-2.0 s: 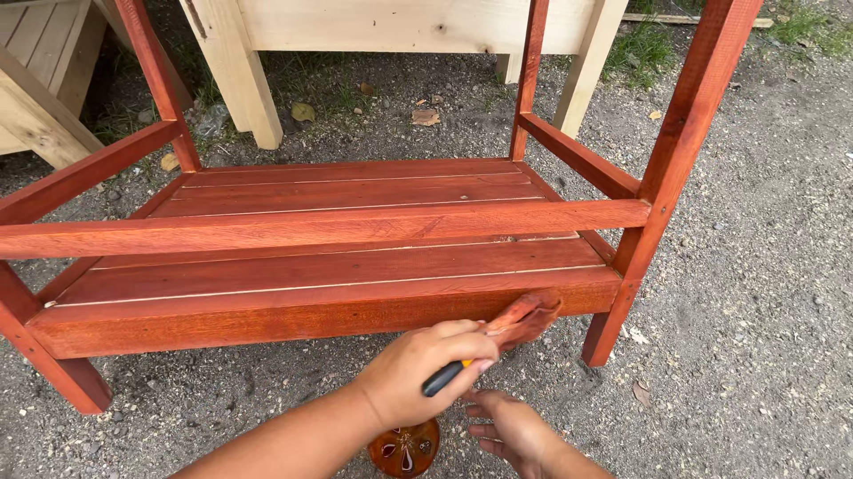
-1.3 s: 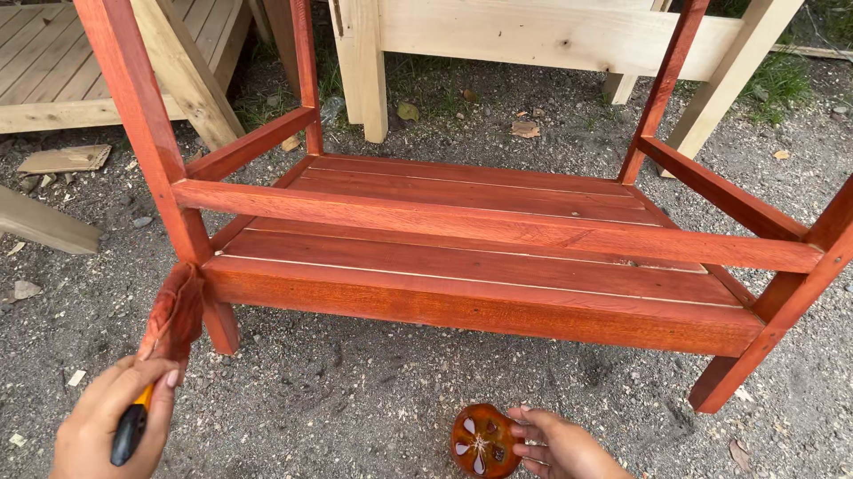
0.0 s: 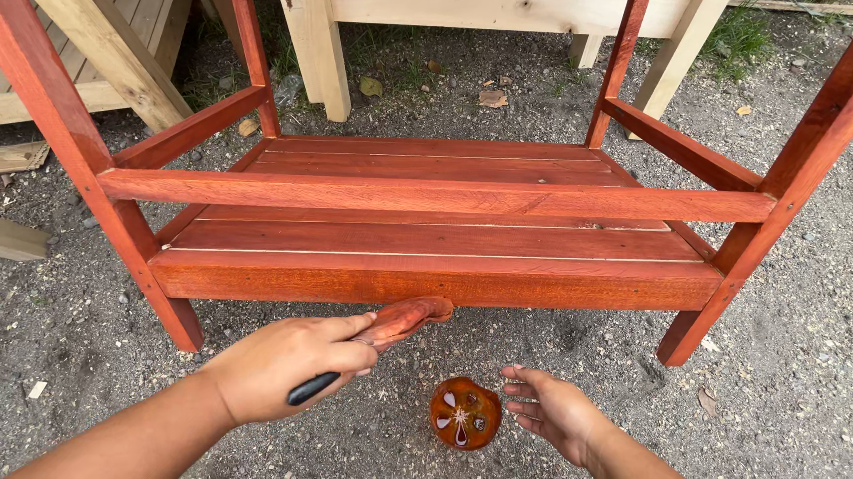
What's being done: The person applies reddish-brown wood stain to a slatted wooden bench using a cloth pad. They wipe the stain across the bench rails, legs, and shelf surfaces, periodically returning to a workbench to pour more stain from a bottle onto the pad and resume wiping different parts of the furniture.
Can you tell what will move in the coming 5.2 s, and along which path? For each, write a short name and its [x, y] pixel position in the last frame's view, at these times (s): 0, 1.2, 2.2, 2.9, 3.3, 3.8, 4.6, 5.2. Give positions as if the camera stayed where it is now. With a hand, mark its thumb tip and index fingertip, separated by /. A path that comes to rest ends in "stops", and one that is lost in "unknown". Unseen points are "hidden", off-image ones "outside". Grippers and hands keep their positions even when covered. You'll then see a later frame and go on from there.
cloth-wrapped brush with black and yellow handle: [382, 333] [633, 343] [635, 340] [624, 368] [645, 352] [631, 363] [677, 370] [669, 359]
left hand: [348, 376]/[354, 366] [606, 350]/[612, 338] [620, 333]/[618, 325] [594, 367]/[600, 357] [633, 342]/[639, 333] [628, 359]/[627, 345] [676, 413]/[693, 375] [661, 410]/[694, 367]
right hand: [522, 370]/[501, 376] [729, 369]/[705, 372] [754, 353]/[732, 360] [755, 344]/[734, 351] [754, 347]/[734, 356] [748, 341]/[729, 348] [752, 338]/[734, 345] [755, 337]/[738, 343]

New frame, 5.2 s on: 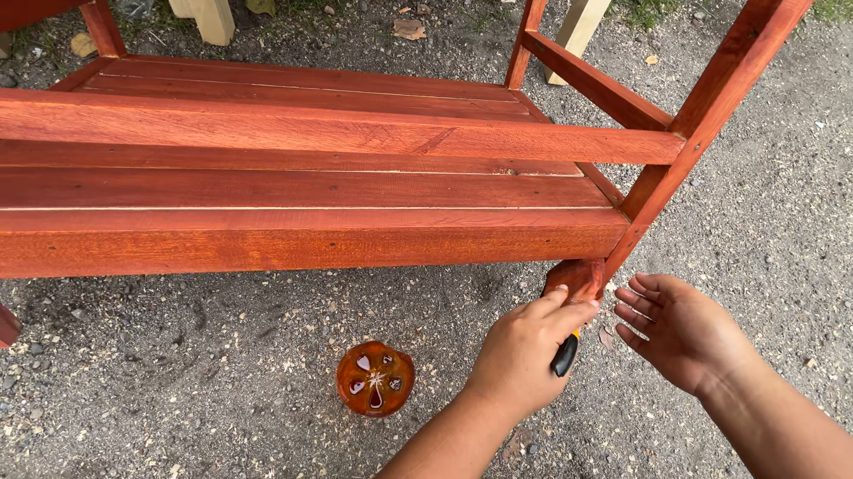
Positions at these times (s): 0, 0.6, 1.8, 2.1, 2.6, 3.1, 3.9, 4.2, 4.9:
cloth-wrapped brush with black and yellow handle: [572, 303] [552, 326] [554, 319] [544, 319] [565, 309] [549, 311] [177, 363] [221, 390] [374, 364]
left hand: [563, 352]/[593, 309] [550, 363]/[565, 334] [563, 348]/[567, 326] [558, 335]/[560, 315] [572, 346]/[576, 320] [550, 337]/[556, 320] [203, 401]/[208, 380] [206, 433]/[239, 395] [368, 411]/[377, 385]
right hand: [644, 277]/[631, 284] [642, 277]/[626, 283] [636, 276]/[622, 283] [640, 277]/[625, 284] [642, 277]/[629, 283] [634, 277]/[615, 281] [493, 283]/[492, 290] [461, 334]/[462, 331] [401, 374]/[406, 353]

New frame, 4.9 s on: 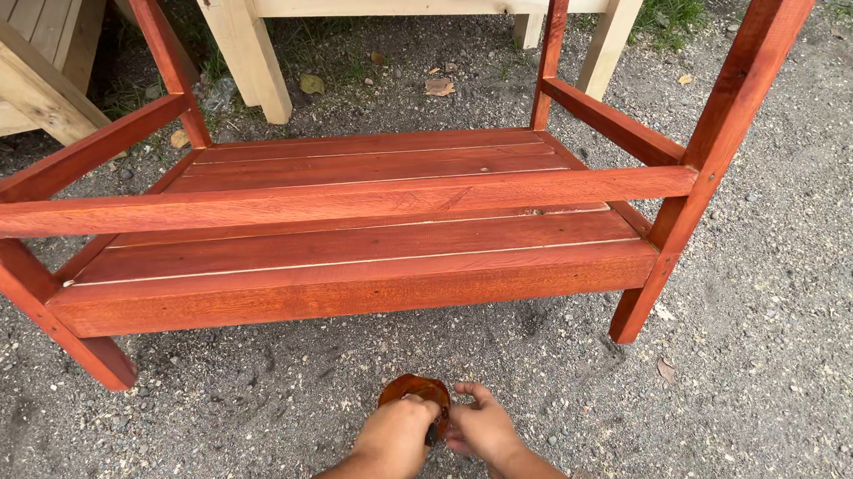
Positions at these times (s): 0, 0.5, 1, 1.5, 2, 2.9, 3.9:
cloth-wrapped brush with black and yellow handle: [424, 403] [413, 402] [407, 396] [194, 421] [153, 379] [126, 384] [150, 399]
amber-stained plastic bottle-bottom dish: [414, 403] [433, 410] [428, 404] [388, 412] stops
left hand: [420, 451]/[428, 424] [420, 407]/[417, 391] [416, 397]/[416, 390] [221, 464]/[229, 425] [214, 410]/[200, 378] [139, 447]/[148, 405] [163, 453]/[167, 448]
right hand: [451, 413]/[455, 392] [453, 426]/[452, 389] [434, 429]/[432, 391] [455, 397]/[458, 381] [460, 381]/[461, 370] [461, 377]/[464, 366] [455, 373]/[457, 361]

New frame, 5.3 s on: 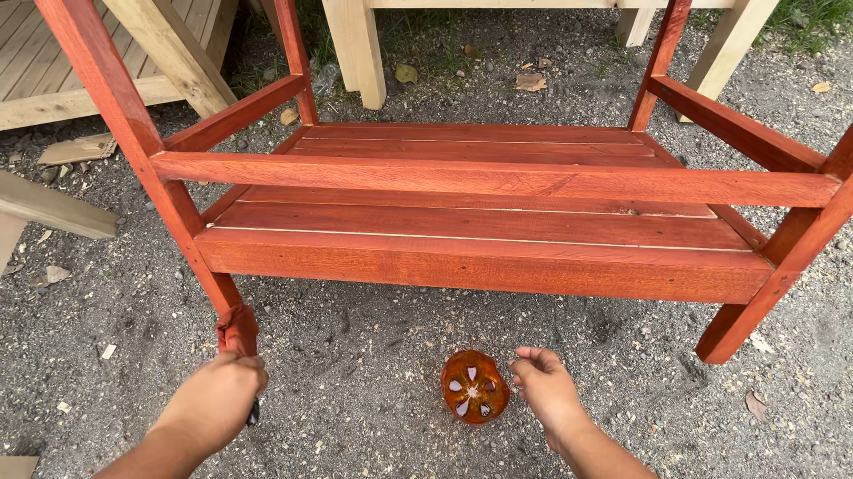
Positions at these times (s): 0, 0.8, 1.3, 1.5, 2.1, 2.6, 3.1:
cloth-wrapped brush with black and yellow handle: [240, 346] [252, 336] [245, 318] [230, 313] [203, 250] [229, 235] [455, 373]
left hand: [239, 391]/[253, 388] [243, 386]/[269, 367] [239, 361]/[265, 345] [226, 363]/[251, 345] [204, 305]/[212, 247] [229, 268]/[216, 245] [464, 357]/[463, 359]
right hand: [515, 364]/[517, 354] [516, 365]/[517, 355] [520, 365]/[522, 354] [517, 365]/[518, 355] [501, 347]/[508, 338] [497, 360]/[504, 347] [490, 404]/[491, 370]

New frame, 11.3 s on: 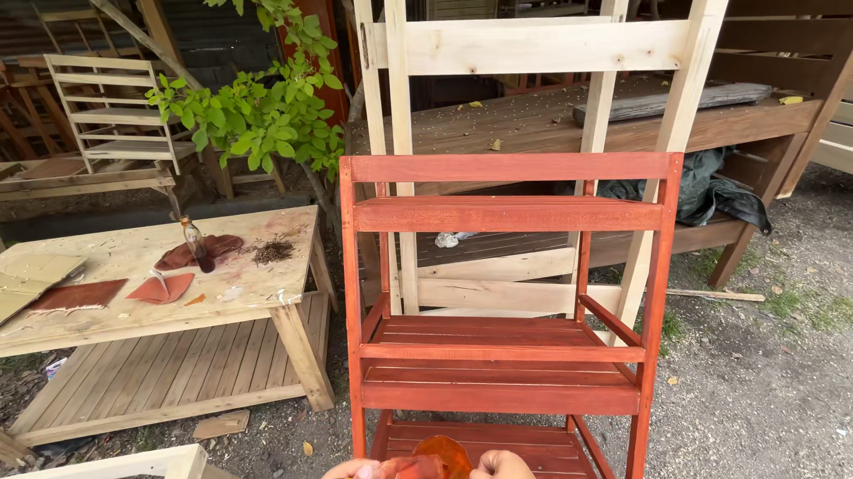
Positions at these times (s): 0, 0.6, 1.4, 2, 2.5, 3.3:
cloth-wrapped brush with black and yellow handle: [407, 470] [356, 436] [287, 347] [278, 300] [284, 299] [257, 292]
amber-stained plastic bottle-bottom dish: hidden [366, 429] [292, 346] [290, 306] stops
left hand: [366, 433]/[375, 437] [365, 429]/[360, 427] [291, 347]/[290, 336] [278, 300]/[279, 297] [284, 297]/[283, 297] [249, 281]/[255, 285]

